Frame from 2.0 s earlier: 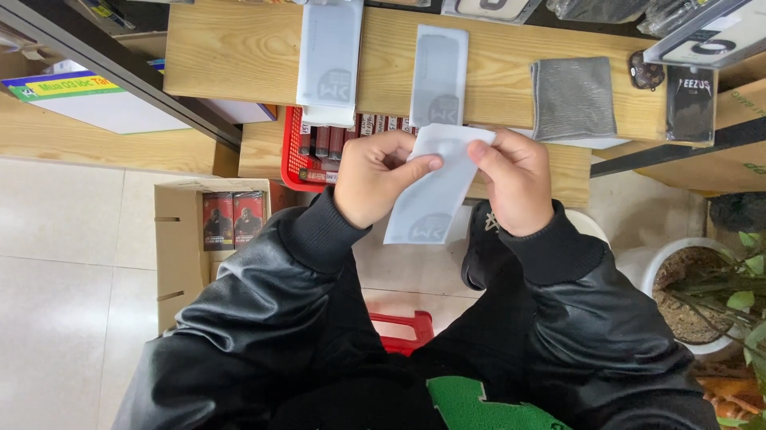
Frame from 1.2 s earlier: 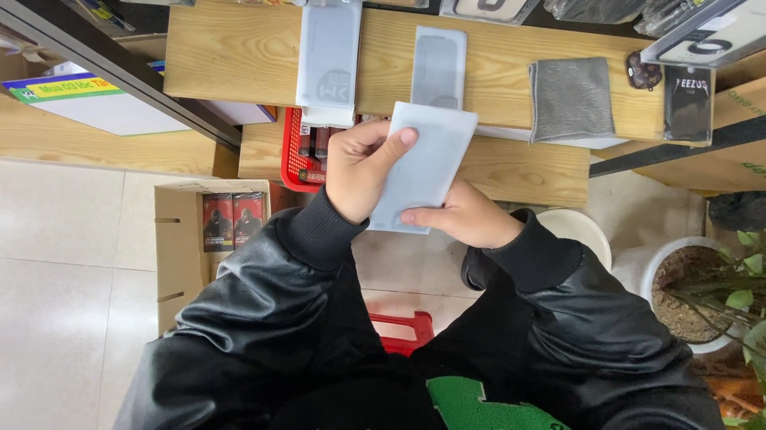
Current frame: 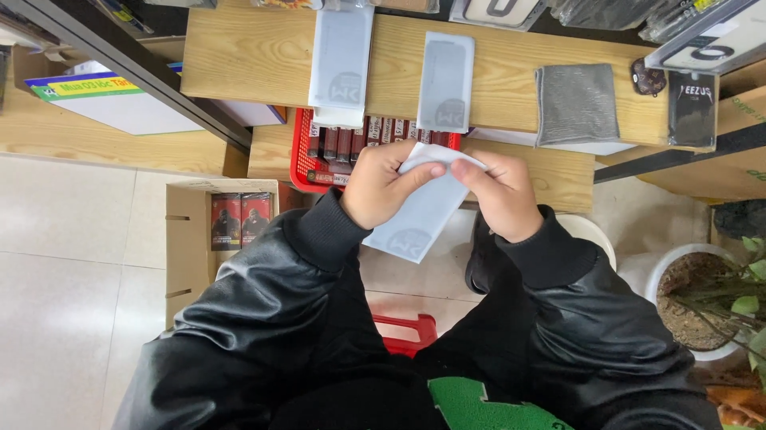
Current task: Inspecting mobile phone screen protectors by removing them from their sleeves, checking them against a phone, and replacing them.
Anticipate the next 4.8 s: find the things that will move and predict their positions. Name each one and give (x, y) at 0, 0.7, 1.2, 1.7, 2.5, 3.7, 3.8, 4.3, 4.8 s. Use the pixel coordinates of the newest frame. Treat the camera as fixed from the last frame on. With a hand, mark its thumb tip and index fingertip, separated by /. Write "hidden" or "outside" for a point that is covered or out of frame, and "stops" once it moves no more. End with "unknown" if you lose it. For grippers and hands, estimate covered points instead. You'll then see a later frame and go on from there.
white sleeve with screen protector inside: (421, 203) (448, 167) (350, 63) (347, 55) stops
white translucent sleeve: (446, 82) (446, 82) (446, 82) (446, 82) (465, 87) (473, 142) (484, 148) (486, 147) (554, 181)
left hand: (440, 165)/(434, 169) (465, 154)/(461, 139) (344, 43)/(314, 22) (361, 42)/(336, 38) (373, 78)/(338, 34) (442, 73)/(494, 84) (426, 74)/(500, 94) (411, 82)/(493, 114) (478, 104)/(519, 133)
right hand: (457, 165)/(456, 187) (488, 115)/(479, 116) (494, 108)/(486, 132) (451, 102)/(482, 91) (468, 122)/(480, 113) (432, 182)/(432, 199) (424, 187)/(425, 203) (426, 188)/(431, 202) (448, 191)/(449, 193)

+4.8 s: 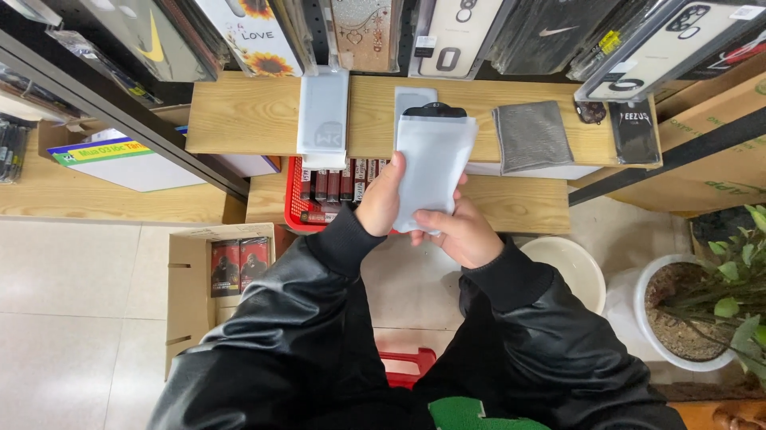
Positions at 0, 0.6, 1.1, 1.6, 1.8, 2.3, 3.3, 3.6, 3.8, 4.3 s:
white translucent sleeve: (431, 173) (449, 221) (428, 218) (432, 253) (435, 257) (420, 234) (399, 220) (399, 223) (394, 218) (374, 207)
black glass screen protector: (433, 149) (457, 176) (437, 160) (466, 166) (515, 142) (422, 220) (404, 226) (403, 230) (398, 228) (381, 212)
left hand: (414, 135)/(461, 157) (444, 204)/(477, 202) (417, 205)/(451, 201) (432, 245)/(459, 215) (431, 250)/(469, 236) (400, 194)/(455, 204) (376, 184)/(423, 191) (376, 200)/(413, 194) (366, 192)/(407, 187) (345, 173)/(402, 169)
right hand: (412, 211)/(413, 212) (501, 150)/(463, 164) (456, 130)/(439, 135) (520, 112)/(462, 103) (589, 94)/(534, 79) (487, 138)/(435, 138) (426, 217)/(417, 166) (419, 231)/(404, 182) (409, 246)/(391, 196) (396, 305)/(361, 256)

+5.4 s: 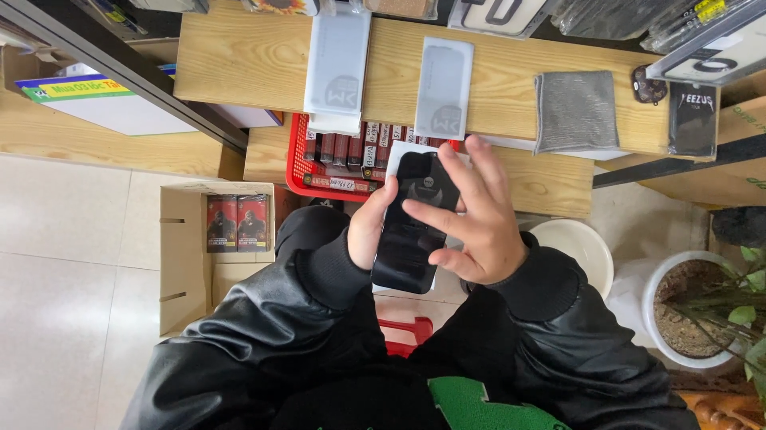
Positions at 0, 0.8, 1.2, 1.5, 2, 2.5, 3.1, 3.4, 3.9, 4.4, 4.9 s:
white translucent sleeve: (408, 217) (401, 202) (408, 209) (411, 221) (425, 226) (412, 209) (411, 213) (409, 225) (418, 236) (419, 237) (417, 230)
black glass screen protector: (415, 222) (403, 199) (408, 209) (417, 224) (425, 235) (413, 208) (413, 208) (423, 220) (436, 235) (436, 235) (429, 227)
left hand: (394, 176)/(452, 170) (366, 152)/(434, 163) (381, 159)/(439, 168) (397, 162)/(453, 164) (417, 194)/(433, 162) (386, 163)/(437, 157) (384, 154)/(447, 162) (397, 173)/(448, 180) (411, 203)/(436, 174) (419, 204)/(444, 162) (415, 201)/(437, 163)
right hand: (438, 260)/(407, 204) (413, 323)/(378, 268) (407, 299)/(377, 243) (435, 258)/(407, 198) (459, 230)/(441, 167) (421, 301)/(391, 238) (409, 300)/(375, 250) (421, 277)/(393, 221) (447, 248)/(427, 185) (450, 242)/(436, 175) (465, 226)/(460, 157)

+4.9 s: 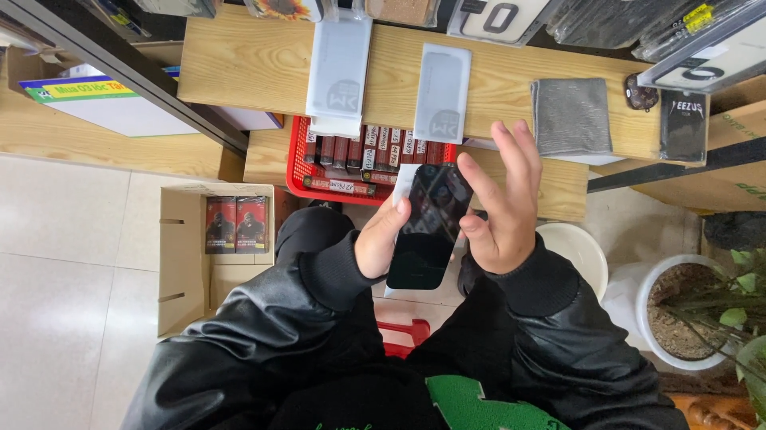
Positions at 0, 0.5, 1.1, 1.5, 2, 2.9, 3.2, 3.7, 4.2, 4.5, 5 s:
white translucent sleeve: (416, 229) (422, 219) (414, 211) (394, 197) (373, 185) (374, 190) (376, 191) (377, 195) (394, 207) (410, 220) (426, 198)
black glass screen protector: (429, 227) (428, 218) (416, 210) (392, 183) (373, 170) (379, 173) (374, 173) (394, 181) (417, 203) (434, 225) (438, 220)
left hand: (415, 201)/(437, 165) (406, 179)/(448, 180) (402, 175)/(429, 169) (364, 149)/(419, 152) (343, 139)/(399, 128) (331, 144)/(367, 113) (324, 143)/(360, 109) (357, 152)/(367, 117) (405, 182)/(398, 128) (437, 232)/(433, 146) (463, 252)/(447, 150)
right hand: (464, 225)/(458, 159) (466, 213)/(468, 150) (456, 237)/(453, 158) (439, 266)/(420, 197) (440, 294)/(409, 228) (439, 287)/(412, 229) (447, 284)/(423, 221) (434, 302)/(406, 246) (443, 290)/(410, 233) (456, 267)/(426, 207) (472, 211)/(462, 150)

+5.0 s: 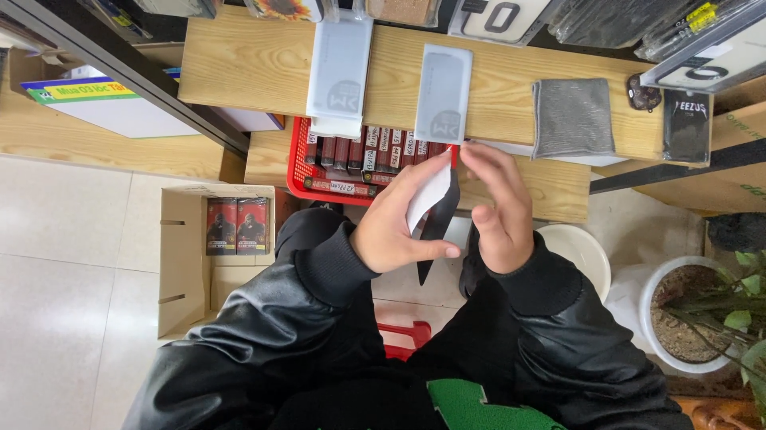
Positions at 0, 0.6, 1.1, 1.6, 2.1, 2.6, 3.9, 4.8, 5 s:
white translucent sleeve: (427, 199) (428, 197) (404, 194) (406, 196) (409, 198) (409, 199) (407, 191) (429, 186) (430, 190)
black glass screen protector: (439, 221) (456, 209) (486, 199) (491, 200) (484, 198) (485, 198) (511, 194) (521, 203) (501, 210)
left hand: (465, 254)/(448, 151) (456, 237)/(426, 148) (408, 202)/(405, 133) (412, 211)/(414, 133) (417, 212)/(425, 144) (413, 210)/(424, 146) (388, 161)/(413, 168) (430, 186)/(421, 191) (429, 188)/(425, 192)
right hand: (473, 212)/(463, 151) (478, 211)/(465, 137) (542, 159)/(479, 124) (550, 170)/(473, 131) (528, 162)/(462, 137) (531, 150)/(461, 139) (572, 163)/(500, 134) (586, 202)/(569, 124) (561, 208)/(547, 127)

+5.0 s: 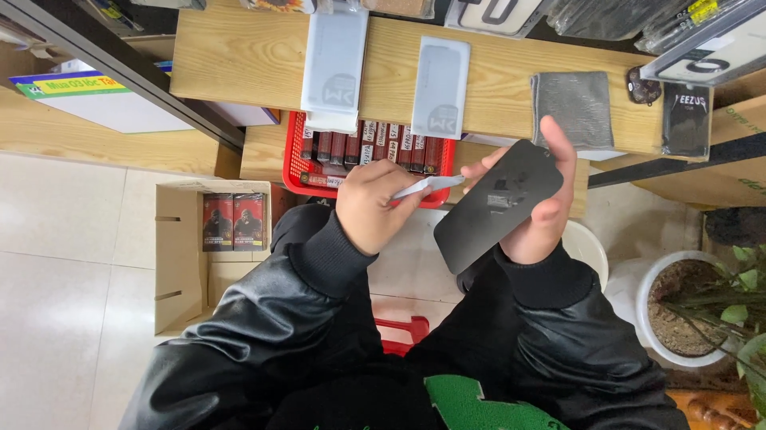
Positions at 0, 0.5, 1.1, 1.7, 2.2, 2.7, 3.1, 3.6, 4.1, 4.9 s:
white translucent sleeve: (426, 186) (422, 198) (429, 194) (420, 196) (422, 197) (422, 196) (426, 194) (434, 200) (420, 235) (419, 238)
black glass screen protector: (498, 207) (471, 209) (531, 173) (516, 174) (514, 171) (512, 171) (503, 170) (465, 170) (447, 176) hidden
right hand: (558, 204)/(544, 122) (517, 196)/(507, 127) (611, 164)/(578, 113) (596, 159)/(556, 123) (584, 151)/(554, 130) (577, 151)/(559, 131) (561, 149)/(555, 135) (508, 181)/(522, 130) (484, 177)/(474, 147) (447, 210)/(441, 187)

